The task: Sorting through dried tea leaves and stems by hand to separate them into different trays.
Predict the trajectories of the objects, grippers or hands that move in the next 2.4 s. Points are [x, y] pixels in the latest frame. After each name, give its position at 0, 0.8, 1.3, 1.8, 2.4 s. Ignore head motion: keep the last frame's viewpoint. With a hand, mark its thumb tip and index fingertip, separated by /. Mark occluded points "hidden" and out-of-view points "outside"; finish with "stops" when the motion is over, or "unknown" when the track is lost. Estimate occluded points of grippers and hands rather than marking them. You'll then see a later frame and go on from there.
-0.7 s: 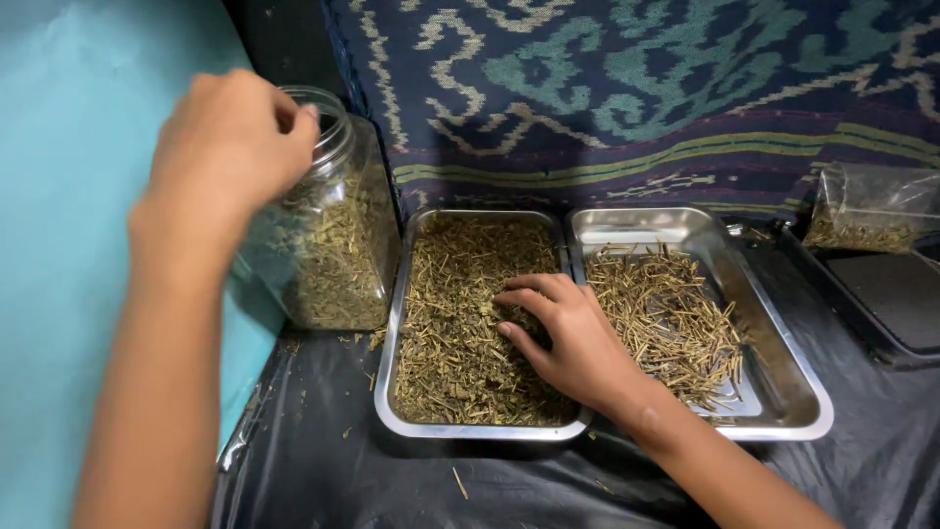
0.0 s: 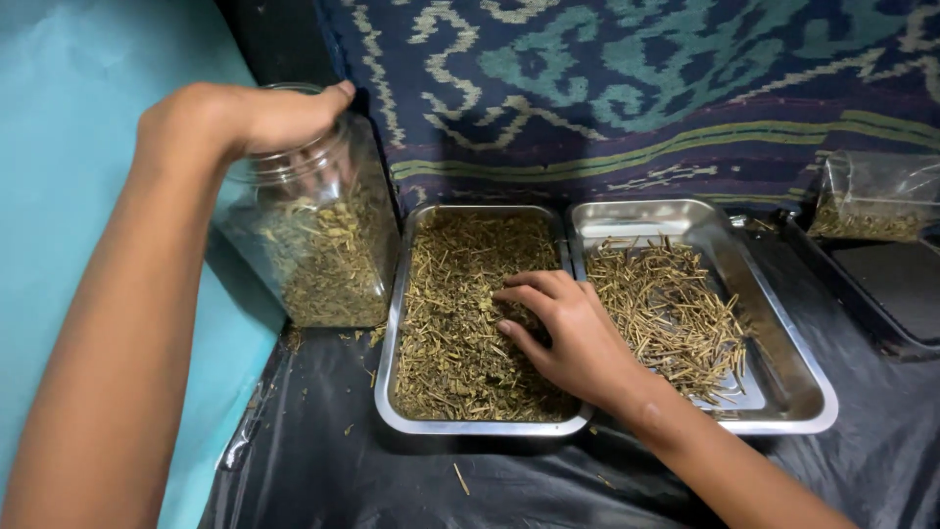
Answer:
pinch of dried tea leaves: hidden [480, 291] [486, 282] [273, 31] hidden
left hand: [354, 82]/[334, 151] [467, 328]/[485, 274] [486, 287]/[485, 279] [276, 58]/[254, 51] [510, 375]/[506, 274]

